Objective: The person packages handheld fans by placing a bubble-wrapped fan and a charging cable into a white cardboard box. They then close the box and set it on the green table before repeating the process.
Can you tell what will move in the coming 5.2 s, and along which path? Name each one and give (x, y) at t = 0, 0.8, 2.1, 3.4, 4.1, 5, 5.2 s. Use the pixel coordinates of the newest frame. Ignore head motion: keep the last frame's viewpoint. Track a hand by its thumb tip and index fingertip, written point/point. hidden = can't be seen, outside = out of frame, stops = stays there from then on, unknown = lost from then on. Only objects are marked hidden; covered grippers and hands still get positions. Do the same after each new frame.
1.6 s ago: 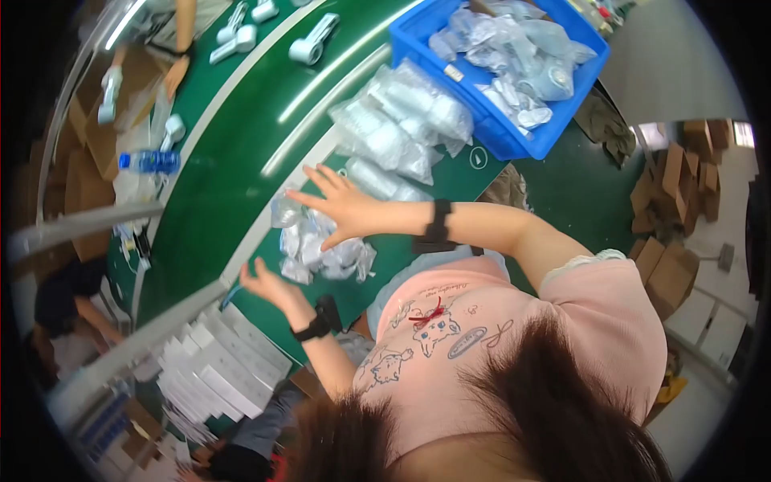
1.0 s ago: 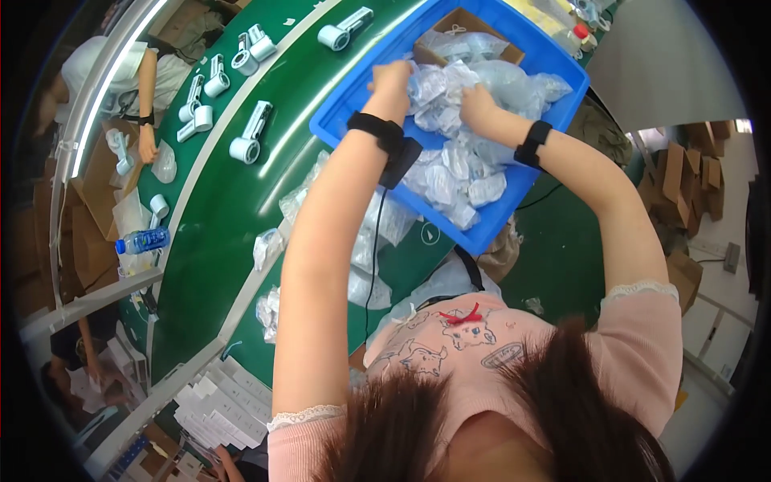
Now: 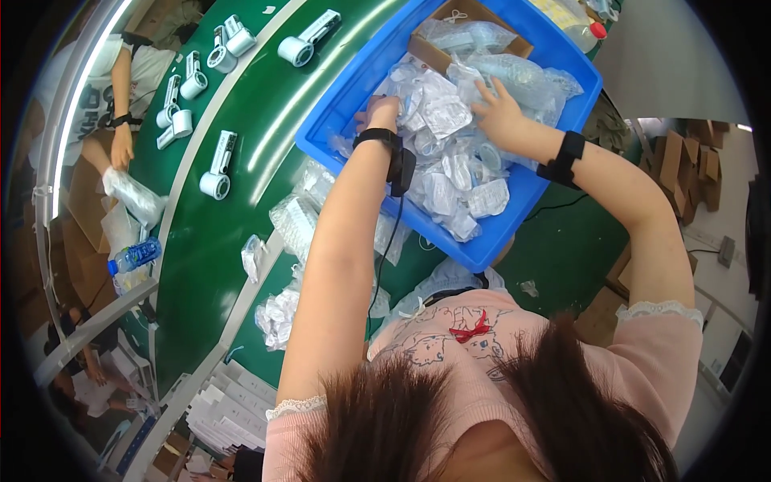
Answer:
bunch of bagged charging cables: (428, 102) (428, 107) (425, 116) (272, 342) (279, 347) stops
bubble-wrapped fan: (135, 196) (135, 196) (135, 196) (135, 196) (194, 311) (238, 431) (238, 431)
left hand: (394, 99)/(379, 99) (421, 138)/(442, 118) (425, 102)/(417, 101) (264, 339)/(252, 337) (205, 403)/(202, 397) (187, 416)/(185, 413) (195, 422)/(193, 420)
right hand: (492, 132)/(478, 122) (491, 127)/(491, 126) (432, 99)/(416, 104) (281, 326)/(268, 313) (189, 329)/(184, 309) (255, 432)/(245, 415) (267, 434)/(256, 419)

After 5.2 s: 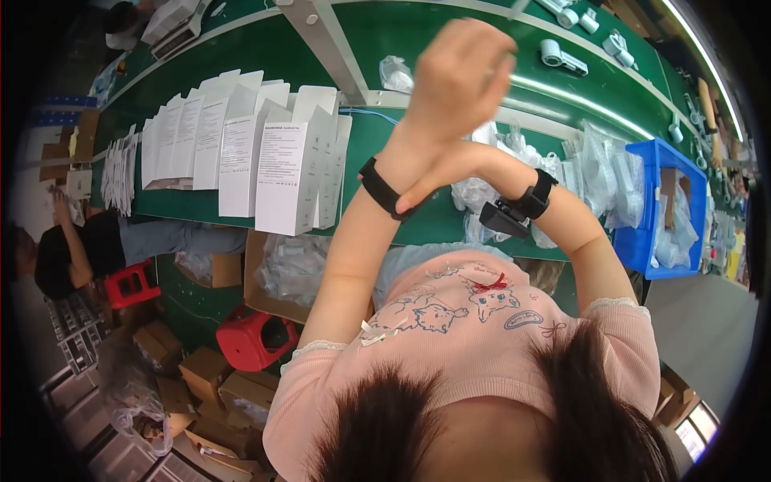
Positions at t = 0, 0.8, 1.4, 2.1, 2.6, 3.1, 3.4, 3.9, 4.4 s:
white cardboard box: (287, 175) (275, 175) (390, 184) (381, 164) (391, 108) (357, 109) (364, 131) (394, 122) (387, 126)
bubble-wrapped fan: hidden (472, 19) (472, 19) (427, 34) (442, 19) (340, 77) (355, 120) (381, 112) (375, 120)
bagged charging cable: hidden hidden hidden hidden hidden hidden hidden (470, 106) (397, 140)
left hand: (487, 40)/(487, 39) (304, 192)/(281, 143) (409, 207)/(386, 159) (389, 162)/(362, 130) (408, 137)/(372, 107) (391, 144)/(348, 133) (393, 153)/(345, 139) (414, 151)/(369, 125) (383, 142)/(376, 137)
right hand: (398, 207)/(374, 177) (397, 87)/(395, 69) (551, 175)/(561, 155) (428, 29)/(453, 15) (480, 17)/(490, 12) (358, 121)/(357, 92) (419, 132)/(420, 109) (471, 109)/(476, 102) (416, 138)/(418, 132)

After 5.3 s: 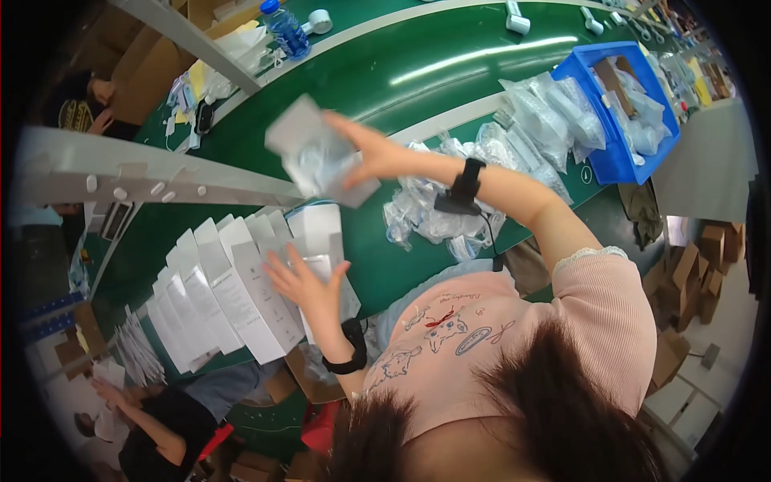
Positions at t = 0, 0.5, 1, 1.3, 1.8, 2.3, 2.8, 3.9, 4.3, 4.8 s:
white cardboard box: (323, 157) (185, 212) stops
bubble-wrapped fan: (323, 159) (350, 55) stops
bagged charging cable: (334, 169) (353, 67) hidden hidden hidden hidden hidden hidden hidden hidden
white cardboard box: (325, 271) (353, 249) (370, 255) (361, 211) (353, 215) (356, 248) (355, 250) (361, 218) (377, 23) (337, 33)
bubble-wrapped fan: hidden (529, 117) (531, 117) (515, 91) (363, 192) (363, 250) (359, 246) (365, 215) (392, 9) (369, 24)
bagged charging cable: hidden hidden hidden hidden hidden (410, 156) (396, 156) (377, 231) hidden hidden
white cardboard box: hidden (319, 280) (319, 280) (319, 280) (319, 280) (319, 280) (319, 280) (319, 280) (340, 264) (348, 269)
left hand: (332, 262)/(292, 243) (374, 251)/(336, 221) (377, 256)/(347, 208) (380, 230)/(337, 191) (386, 220)/(337, 221) (376, 257)/(339, 248) (352, 255)/(346, 259) (335, 242)/(313, 236) (351, 270)/(315, 251) (348, 261)/(316, 247)
right hand: (350, 178)/(327, 110) (405, 79)/(410, 38) (515, 101)/(515, 78) (514, 66)/(507, 40) (358, 192)/(361, 162) (411, 142)/(405, 125) (401, 155)/(396, 150) (389, 237)/(369, 159) (380, 33)/outside (342, 38)/(345, 8)

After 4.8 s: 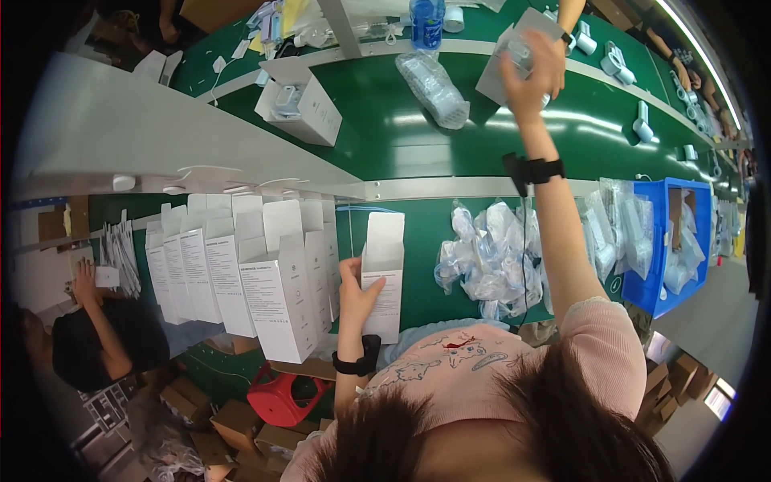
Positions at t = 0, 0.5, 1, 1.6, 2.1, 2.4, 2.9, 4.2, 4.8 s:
white cardboard box: (512, 66) (242, 222) stops
white cardboard box: (382, 287) (395, 265) (405, 265) (406, 303) (403, 305) (401, 306) (409, 305) (512, 164) (512, 164)
bubble-wrapped fan: (432, 89) (433, 114) (465, 277) (413, 316) (405, 317) (404, 317) (412, 314) (515, 150) (515, 150)
bagged charging cable: hidden hidden hidden (470, 217) (463, 233) (407, 303) (411, 285) hidden hidden
white cardboard box: (279, 304) (279, 304) (279, 304) (279, 304) (279, 304) (279, 304) (279, 304) (418, 237) (417, 247)
bubble-wrapped fan: hidden hidden hidden hidden hidden hidden (627, 264) (629, 249) (510, 337)
left hand: (386, 280)/(357, 250) (402, 288)/(372, 245) (425, 264)/(384, 254) (413, 299)/(377, 286) (388, 279)/(377, 280) (384, 274)/(373, 276) (302, 310)/(260, 290) (423, 258)/(390, 215) (435, 253)/(383, 238)
right hand: (491, 57)/(514, 31) (415, 103)/(411, 59) (468, 197)/(512, 170) (468, 210)/(463, 191) (479, 232)/(482, 225) (424, 294)/(420, 289) (408, 299)/(403, 233) (603, 227)/(622, 195) (480, 211)/(528, 193)

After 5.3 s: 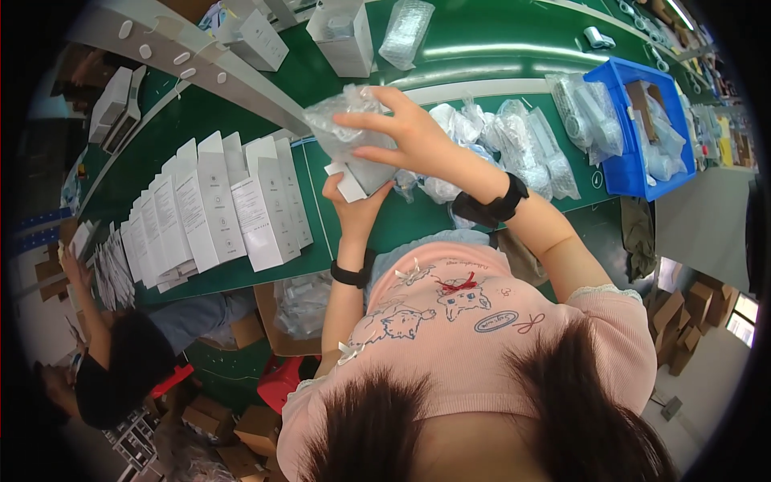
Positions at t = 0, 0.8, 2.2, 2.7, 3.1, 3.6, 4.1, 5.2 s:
white cardboard box: (359, 163) (347, 171) (346, 163) (341, 160) (339, 164) (348, 161) (335, 163) (311, 5)
bubble-wrapped fan: (347, 124) (331, 169) (336, 166) (334, 165) (334, 162) (339, 158) (321, 157) outside
bagged charging cable: hidden (442, 123) (433, 112) (351, 190) (348, 191) (355, 187) (347, 180) hidden
white cardboard box: (265, 217) (265, 217) (265, 217) (265, 217) (265, 217) (265, 217) (265, 217) (331, 208)
left hand: (393, 180)/(340, 169) (355, 177)/(327, 156) (345, 175)/(334, 173) (335, 172)/(328, 168) (338, 173)/(331, 169) (343, 174)/(336, 169) (331, 171)/(325, 170) (362, 229)/(321, 197)
right hand: (361, 158)/(337, 116) (388, 184)/(364, 150) (423, 106)/(420, 93) (360, 190)/(350, 180) (379, 209)/(364, 187) (374, 214)/(370, 194) (373, 198)/(353, 149) (272, 59)/(249, 57)

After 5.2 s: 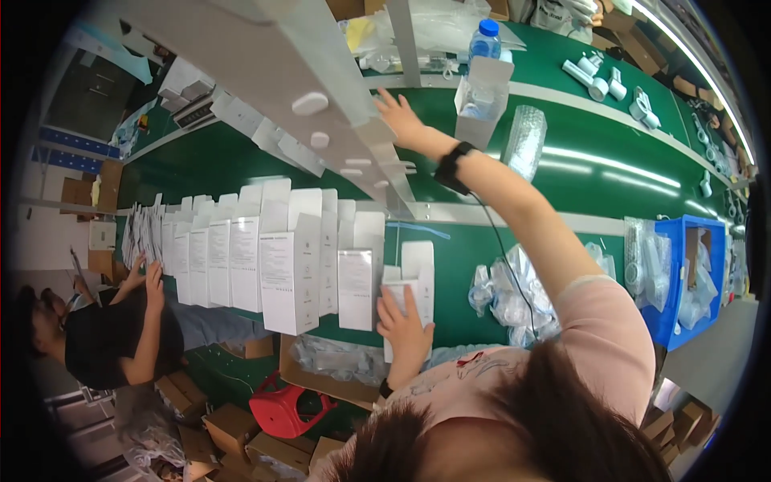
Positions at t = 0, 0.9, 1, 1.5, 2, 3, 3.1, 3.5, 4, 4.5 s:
bubble-wrapped fan: hidden (615, 218) (633, 239) (621, 258) stops
white cardboard box: (407, 301) (407, 303) (408, 299) (422, 287) (458, 250) (445, 292) (448, 292) (440, 291) (436, 284) (448, 259)
bubble-wrapped fan: (524, 142) (524, 142) (524, 142) (487, 148) (574, 231) (474, 328) (477, 331) (457, 325) (454, 317) (470, 281)
bagged charging cable: hidden hidden hidden hidden hidden hidden (544, 257) (524, 259) (434, 310) (446, 283)
left hand: (428, 325)/(402, 289) (407, 292)/(379, 270) (403, 285)/(377, 269) (422, 287)/(393, 259) (467, 282)/(442, 256) (459, 313)/(429, 289) (457, 310)/(437, 290) (431, 292)/(421, 292) (425, 286)/(416, 288) (383, 284)/(359, 259)
right hand: (384, 124)/(362, 112) (607, 256)/(612, 248) (620, 265)/(632, 262) (477, 134)/(501, 118) (556, 179)/(559, 159) (523, 263)/(521, 247) (539, 239)/(541, 225) (532, 260)/(536, 246) (449, 320)/(445, 308) (459, 292)/(464, 217)

